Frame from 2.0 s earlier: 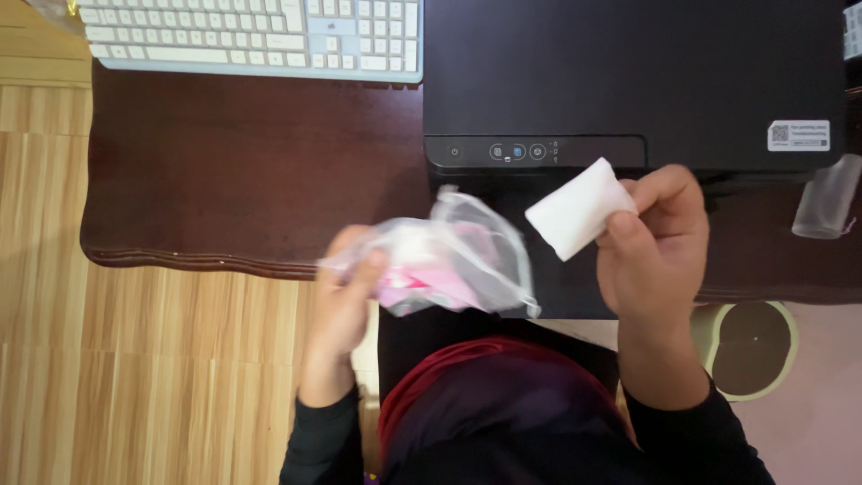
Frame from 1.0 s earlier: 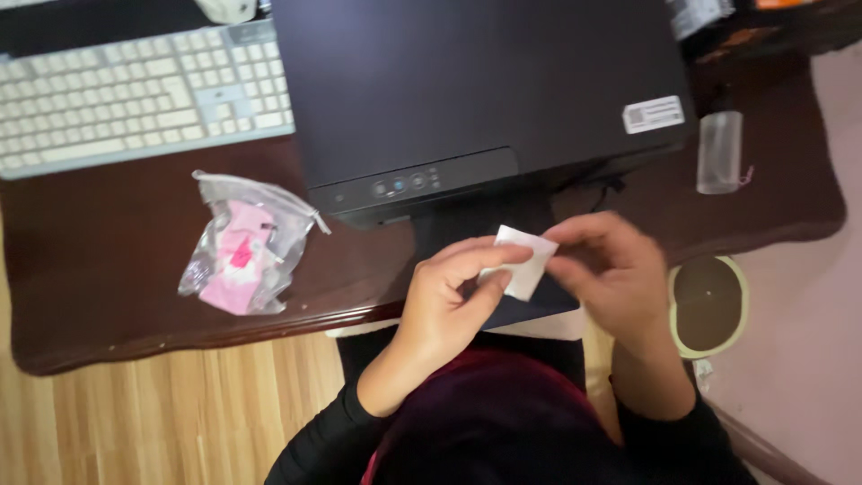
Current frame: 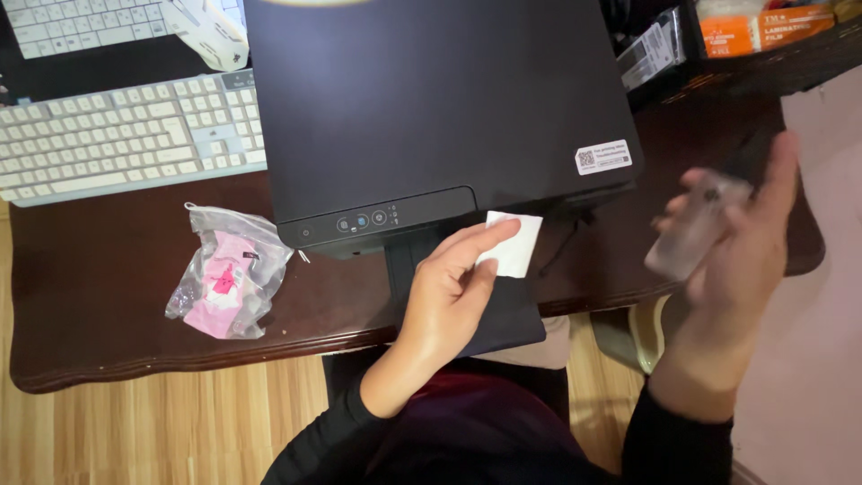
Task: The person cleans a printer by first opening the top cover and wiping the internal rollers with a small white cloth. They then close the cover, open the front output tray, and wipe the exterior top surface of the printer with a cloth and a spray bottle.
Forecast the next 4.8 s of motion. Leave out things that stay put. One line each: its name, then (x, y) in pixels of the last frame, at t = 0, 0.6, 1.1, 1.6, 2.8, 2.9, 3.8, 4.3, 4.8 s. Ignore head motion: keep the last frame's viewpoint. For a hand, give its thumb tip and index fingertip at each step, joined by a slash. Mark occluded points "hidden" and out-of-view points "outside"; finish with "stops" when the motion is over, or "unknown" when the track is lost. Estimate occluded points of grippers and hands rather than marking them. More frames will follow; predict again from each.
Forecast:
small white cloth pad: (510, 244) (517, 242) (518, 236) (524, 232) (535, 264) (534, 254) (472, 186) (496, 134) (582, 97)
clear spray bottle with black nozzle: (702, 220) (552, 289) (553, 306) (592, 278) (671, 210) stops
left hand: (492, 262)/(512, 226) (504, 265)/(518, 217) (503, 258)/(520, 211) (509, 250)/(527, 205) (521, 271)/(519, 233) (530, 264)/(524, 226) (437, 236)/(437, 209) (437, 237)/(440, 209) (445, 245)/(449, 206)
right hand: (723, 202)/(789, 148) (528, 301)/(542, 246) (532, 324)/(539, 274) (571, 298)/(610, 233) (573, 276)/(620, 201) (545, 258)/(539, 218) (453, 277)/(464, 199) (454, 243)/(489, 142) (523, 191)/(574, 99)

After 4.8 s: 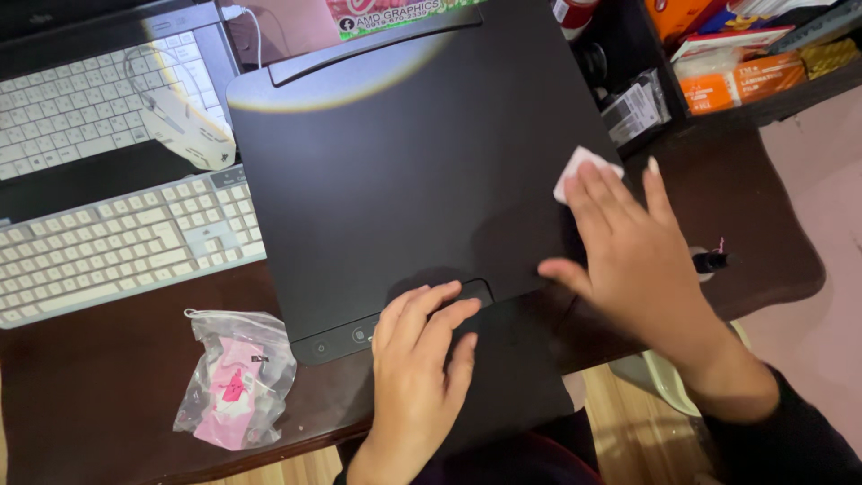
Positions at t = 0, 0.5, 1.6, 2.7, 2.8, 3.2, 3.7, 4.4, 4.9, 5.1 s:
small white cloth pad: (585, 176) (559, 201) (526, 29) (487, 74) (492, 39) (436, 36) (434, 31) (471, 168) (470, 136) (452, 68)
left hand: (469, 337)/(471, 301) (467, 235)/(468, 180) (449, 246)/(474, 223) (471, 257)/(484, 229) (470, 255)/(480, 228) (476, 263)/(486, 212) (433, 219)/(433, 155) (439, 190)/(428, 129) (421, 182)/(415, 132) (418, 184)/(415, 134)
right hand: (537, 270)/(576, 176) (545, 315)/(551, 200) (527, 126)/(517, 35) (501, 178)/(478, 76) (499, 141)/(484, 40) (444, 134)/(430, 41) (437, 119)/(426, 32) (498, 266)/(463, 177) (491, 222)/(461, 137) (464, 149)/(441, 69)

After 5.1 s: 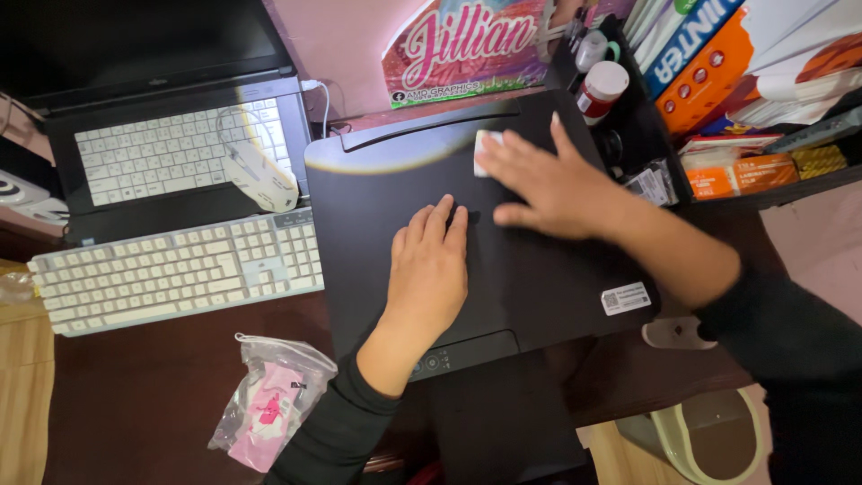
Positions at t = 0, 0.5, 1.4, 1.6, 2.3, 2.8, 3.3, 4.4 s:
small white cloth pad: (492, 154) (486, 207) (597, 227) (581, 178) (560, 102) (614, 225) (629, 262) (544, 231)
left hand: (458, 249)/(458, 207) (456, 251)/(462, 209) (508, 290)/(538, 261) (507, 281)/(531, 251) (495, 274)/(518, 239) (498, 274)/(520, 242) (501, 279)/(525, 250) (460, 260)/(493, 224)
right hand: (498, 221)/(482, 153) (500, 288)/(478, 212) (589, 315)/(592, 227) (575, 254)/(573, 176) (552, 164)/(551, 101) (603, 312)/(609, 223) (613, 358)/(623, 263) (551, 325)/(534, 230)

